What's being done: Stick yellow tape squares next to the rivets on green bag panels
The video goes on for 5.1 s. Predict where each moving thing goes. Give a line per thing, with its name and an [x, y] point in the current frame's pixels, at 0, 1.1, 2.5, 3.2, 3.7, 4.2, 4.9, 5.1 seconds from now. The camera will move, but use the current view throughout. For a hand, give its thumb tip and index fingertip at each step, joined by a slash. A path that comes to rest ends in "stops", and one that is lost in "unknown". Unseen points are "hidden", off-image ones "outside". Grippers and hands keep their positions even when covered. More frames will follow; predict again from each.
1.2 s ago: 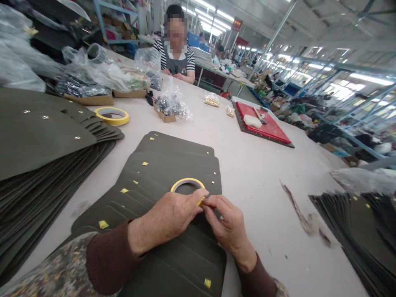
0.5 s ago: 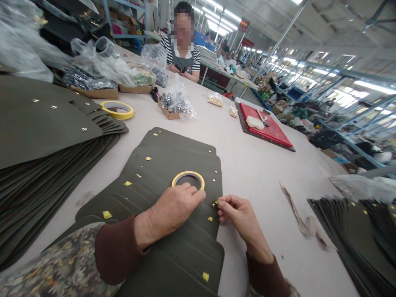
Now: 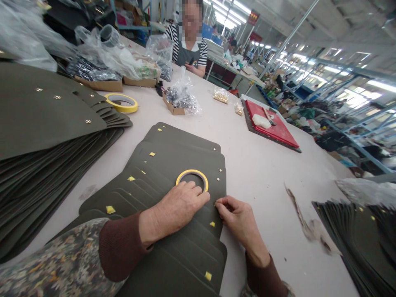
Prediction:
yellow tape roll: [192, 182] [196, 185] [190, 180] [189, 178] [187, 165] [194, 171] [200, 180] [201, 181]
yellow tape square: hidden hidden [218, 191] [216, 191] [215, 198] [214, 206] stops
left hand: [199, 202]/[201, 205] [206, 199]/[215, 189] [199, 198]/[200, 201] [199, 193]/[199, 195] [197, 179]/[198, 181] [204, 184]/[211, 173] [208, 195]/[217, 183] [209, 196]/[216, 187]
right hand: [218, 204]/[216, 208] [219, 209]/[216, 207] [219, 189]/[218, 194] [219, 192]/[216, 195] [214, 206]/[212, 209] [220, 201]/[217, 200] [221, 198]/[217, 193] [219, 198]/[211, 198]

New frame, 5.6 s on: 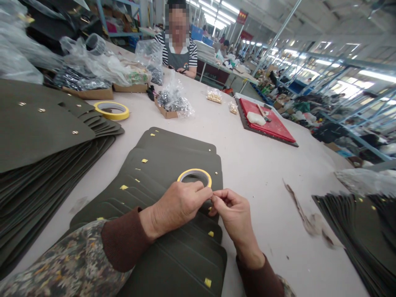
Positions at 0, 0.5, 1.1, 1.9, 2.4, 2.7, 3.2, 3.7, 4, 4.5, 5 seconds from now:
yellow tape roll: [194, 181] [190, 179] [191, 180] [191, 182] [190, 179] [196, 181] [184, 175] [182, 175] [180, 176] [184, 180] [178, 170]
yellow tape square: [212, 195] [216, 196] [216, 195] hidden hidden [207, 210] [207, 210] [207, 210] [207, 210] [207, 210] hidden
left hand: [204, 198]/[204, 203] [199, 197]/[199, 199] [200, 196]/[200, 199] [202, 198]/[212, 182] [201, 193]/[201, 197] [204, 196]/[204, 200] [195, 190]/[197, 193] [194, 188]/[194, 190] [195, 187]/[194, 189] [192, 197]/[193, 200] [194, 184]/[193, 185]
right hand: [213, 195]/[212, 198] [216, 195]/[217, 199] [220, 198]/[220, 201] [214, 198]/[210, 192] [212, 196]/[207, 198] [215, 187]/[215, 190] [214, 181]/[213, 186] [216, 185]/[213, 188] [214, 185]/[213, 191] [213, 191]/[212, 191] [214, 187]/[211, 180]

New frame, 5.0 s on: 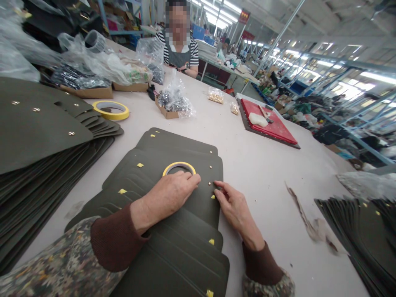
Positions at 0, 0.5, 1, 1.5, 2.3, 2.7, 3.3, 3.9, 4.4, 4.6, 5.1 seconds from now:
yellow tape roll: [179, 173] [182, 173] [180, 175] [183, 173] [189, 179] [186, 175] [189, 183] stops
yellow tape square: hidden hidden hidden hidden hidden [206, 188] [216, 202] [211, 201] hidden hidden hidden
left hand: [195, 188]/[194, 189] [192, 188]/[192, 190] [193, 189]/[191, 193] [195, 190]/[195, 193] [199, 194]/[205, 188] [198, 190]/[198, 196] [197, 202]/[199, 205] [194, 202]/[198, 205] [199, 200]/[200, 204] [197, 197]/[200, 203] [200, 197]/[212, 182]
right hand: [216, 191]/[213, 184] [211, 184]/[210, 187] [217, 180]/[217, 179] [217, 183]/[220, 172] [209, 193]/[204, 196] [207, 191]/[206, 196] [216, 200]/[217, 206] [213, 199]/[212, 197] [212, 201]/[209, 206] [213, 207]/[210, 212] [210, 197]/[204, 195]

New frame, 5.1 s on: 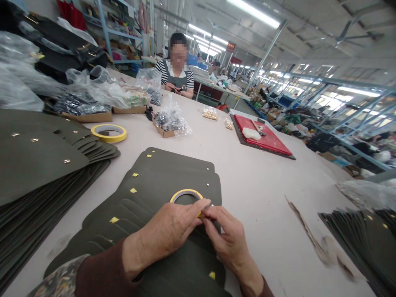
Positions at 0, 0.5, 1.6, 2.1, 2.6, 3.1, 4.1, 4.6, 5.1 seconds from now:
yellow tape roll: [187, 203] [184, 201] [181, 200] [180, 197] [178, 191] [179, 188] [181, 196] stops
yellow tape square: hidden hidden [212, 206] [211, 210] [210, 215] [210, 215] hidden hidden hidden
left hand: [198, 221]/[210, 203] [196, 216]/[198, 224] [193, 219]/[194, 221] [194, 215]/[194, 218] [193, 205]/[193, 208] [190, 203]/[195, 203] [192, 208]/[195, 211] stops
right hand: [208, 220]/[202, 219] [208, 218]/[204, 221] [215, 205]/[216, 205] [212, 206]/[211, 213] [217, 202]/[211, 201] [215, 196]/[209, 193] [205, 209]/[200, 212] [213, 206]/[213, 210] [209, 207]/[207, 210]

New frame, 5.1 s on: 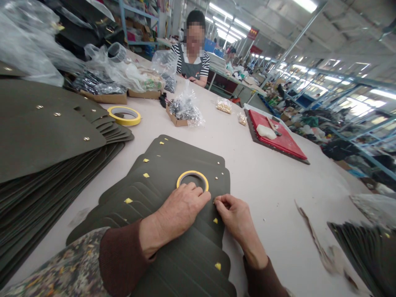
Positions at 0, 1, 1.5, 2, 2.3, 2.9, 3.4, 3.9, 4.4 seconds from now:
yellow tape roll: [192, 184] [199, 186] [196, 189] [191, 184] [189, 184] [187, 185] [189, 187] [194, 165] [195, 163]
yellow tape square: [215, 201] [215, 215] stops
yellow tape square: hidden hidden hidden [222, 190] [217, 188] [216, 189] [219, 221] stops
left hand: [202, 203]/[203, 205] [206, 201]/[216, 194] [206, 202]/[209, 200] [203, 201]/[203, 204] [198, 201]/[200, 204] [197, 201]/[199, 205] [198, 203]/[200, 209] [204, 174]/[204, 177] [206, 173]/[205, 174]
right hand: [218, 201]/[215, 204] [219, 206]/[215, 208] [218, 204]/[212, 206] [222, 190]/[221, 192] [219, 187]/[217, 191] [220, 190]/[218, 193] [225, 185]/[220, 184] [225, 189]/[219, 186] [220, 187]/[219, 181]

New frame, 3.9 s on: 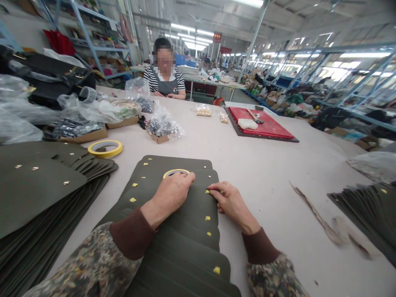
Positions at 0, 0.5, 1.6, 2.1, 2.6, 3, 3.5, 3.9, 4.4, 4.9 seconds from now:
yellow tape roll: [178, 177] [179, 175] [185, 179] [186, 183] [188, 185] [191, 187] [189, 186] [190, 184] [185, 187] [183, 189]
yellow tape square: hidden hidden hidden hidden hidden hidden [208, 193] [217, 198] [212, 202] [212, 203]
green bag panel: [171, 190] [171, 190] [171, 190] [171, 215] stops
left hand: [189, 183]/[190, 185] [192, 181]/[192, 182] [195, 191]/[197, 192] [195, 197]/[198, 199] [196, 196]/[203, 182] [199, 200]/[205, 194] [199, 197]/[200, 203] [201, 200]/[201, 204] [193, 201]/[197, 205] [190, 203]/[196, 205]
right hand: [213, 191]/[208, 190] [209, 190]/[208, 185] [214, 243]/[212, 229] [219, 222]/[217, 217] [217, 196]/[214, 191] [209, 198]/[204, 202] [206, 197]/[207, 202] [214, 196]/[218, 202] [213, 201]/[213, 206] [214, 203]/[214, 207]

